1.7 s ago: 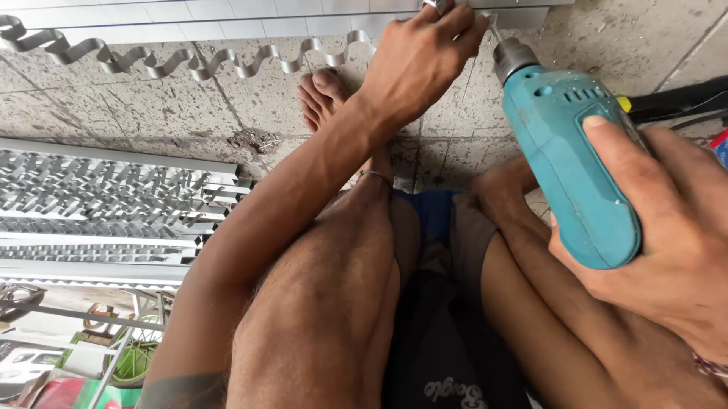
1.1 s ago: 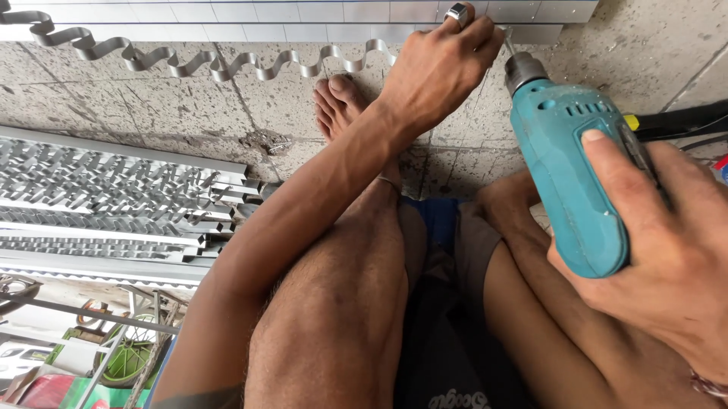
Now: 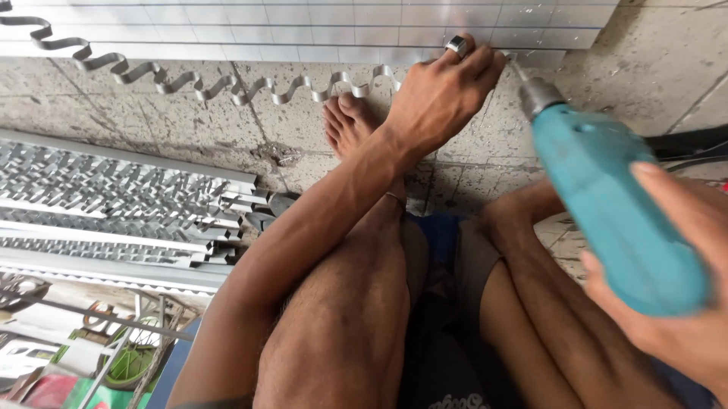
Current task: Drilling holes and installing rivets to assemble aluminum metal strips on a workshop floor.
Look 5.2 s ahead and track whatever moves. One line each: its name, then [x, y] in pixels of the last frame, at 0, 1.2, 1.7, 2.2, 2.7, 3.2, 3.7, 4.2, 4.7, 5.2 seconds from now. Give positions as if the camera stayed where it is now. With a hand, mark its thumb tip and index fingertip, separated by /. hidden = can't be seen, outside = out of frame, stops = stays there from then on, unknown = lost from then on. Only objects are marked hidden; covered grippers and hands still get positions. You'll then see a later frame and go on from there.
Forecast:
teal electric drill: [609, 199] outside outside outside stops
black hand riveter with yellow grips: [688, 145] outside outside outside outside [595, 162] [659, 158] outside outside [687, 181]
wavy aluminum strip: [182, 82] [242, 92] stops
left hand: [483, 69]/[486, 56] [708, 129]/[667, 73] [611, 140]/[599, 111] outside [712, 210]/[718, 109] [533, 196]/[545, 115] [615, 189]/[569, 156] outside [720, 116]/outside [670, 146]/[696, 115]
right hand: [595, 256]/[649, 171] outside outside outside outside outside [588, 176]/[626, 162] outside outside outside/[726, 153]

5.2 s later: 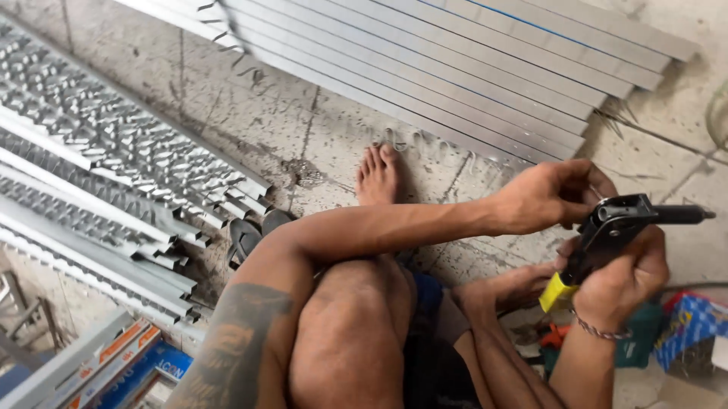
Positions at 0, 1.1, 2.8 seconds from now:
black hand riveter with yellow grips: [597, 244] [621, 214] [621, 181]
left hand: [590, 217]/[607, 200] [575, 123]/[594, 120] [583, 94]/[603, 100]
right hand: [624, 236]/[620, 229] [675, 216]/[618, 159] [575, 189]/[584, 146]

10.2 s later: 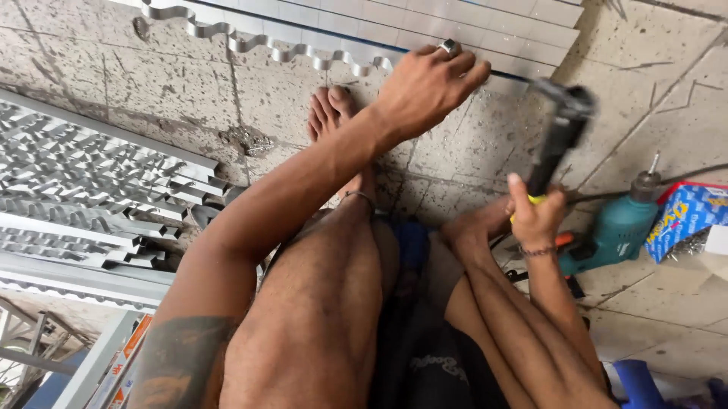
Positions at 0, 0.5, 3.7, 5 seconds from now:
black hand riveter with yellow grips: [552, 153] [585, 174] [617, 84] [617, 84]
wavy aluminum strip: [245, 45] [271, 36] [438, 165] [148, 48]
aluminum bar with blue edge: [284, 36] [300, 22] [478, 75] [238, 46]
left hand: [468, 72]/[473, 60] [705, 120]/[630, 171] unknown
right hand: [517, 178]/[521, 199] [514, 204]/[515, 199] [631, 95]/[614, 95] [542, 117]/[570, 104]

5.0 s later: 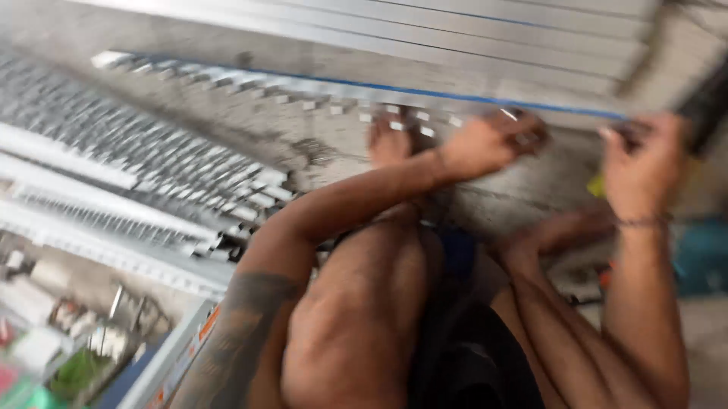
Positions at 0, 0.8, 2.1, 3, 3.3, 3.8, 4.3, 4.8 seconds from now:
teal electric drill: [700, 259] [700, 259] [726, 277] [726, 271] [714, 265] [665, 259] [652, 249] [630, 244]
wavy aluminum strip: [284, 97] [314, 96] [270, 70] [301, 94] [302, 95] [314, 100] [322, 108] [315, 116]
aluminum bar with blue edge: [341, 91] [357, 91] [311, 69] [343, 93] [344, 94] [355, 97] [362, 103] [354, 109]
left hand: [522, 150]/[545, 138] [555, 101]/[584, 74] [568, 122]/[596, 109] [551, 128]/[575, 113] [548, 128]/[571, 113] [554, 134]/[569, 123] [556, 129]/[571, 119] [556, 128]/[560, 116]
right hand: [607, 136]/[636, 125] [635, 103]/[651, 84] outside [725, 311]/outside [710, 303]/outside [641, 306]/[727, 246] [640, 288]/[709, 226] [623, 280]/[681, 219]

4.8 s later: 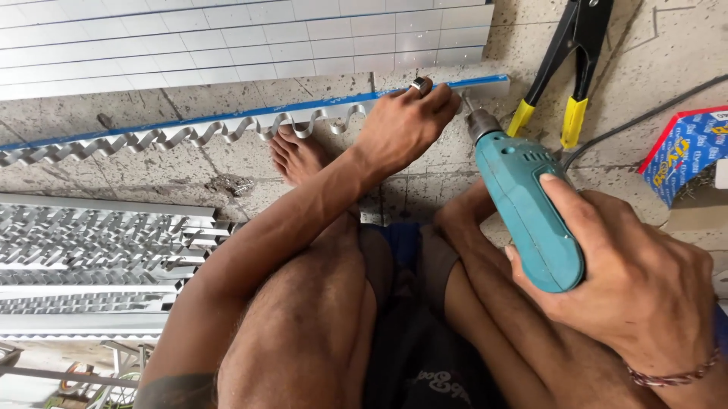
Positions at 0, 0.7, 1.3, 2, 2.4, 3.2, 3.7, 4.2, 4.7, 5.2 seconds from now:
teal electric drill: [527, 207] [518, 196] [515, 190] [658, 205] [676, 178] [721, 166] stops
black hand riveter with yellow grips: [569, 55] [569, 55] [569, 55] [569, 55] [569, 55] [569, 55] [569, 55] [569, 55] [569, 55] [623, 15]
wavy aluminum strip: [188, 136] [188, 129] [186, 127] [183, 117] [174, 109] [152, 120] [166, 119] [115, 29] stops
aluminum bar with blue edge: [233, 122] [233, 116] [236, 113] [230, 103] [236, 99] [228, 111] [235, 103] [207, 90] stops
left hand: [445, 104]/[446, 92] [446, 100]/[449, 86] [444, 96]/[451, 77] [438, 86]/[450, 61] [448, 77]/[467, 54] [443, 96]/[449, 60] [522, 76]/[536, 46] [544, 91]/[567, 60] [540, 92]/[552, 66] outside
right hand: [526, 245]/[557, 172] [521, 239]/[550, 166] [515, 230]/[542, 161] [650, 260]/[670, 213] [711, 195]/[661, 158] outside outside outside [549, 90]/[568, 58] [584, 58]/[670, 15]

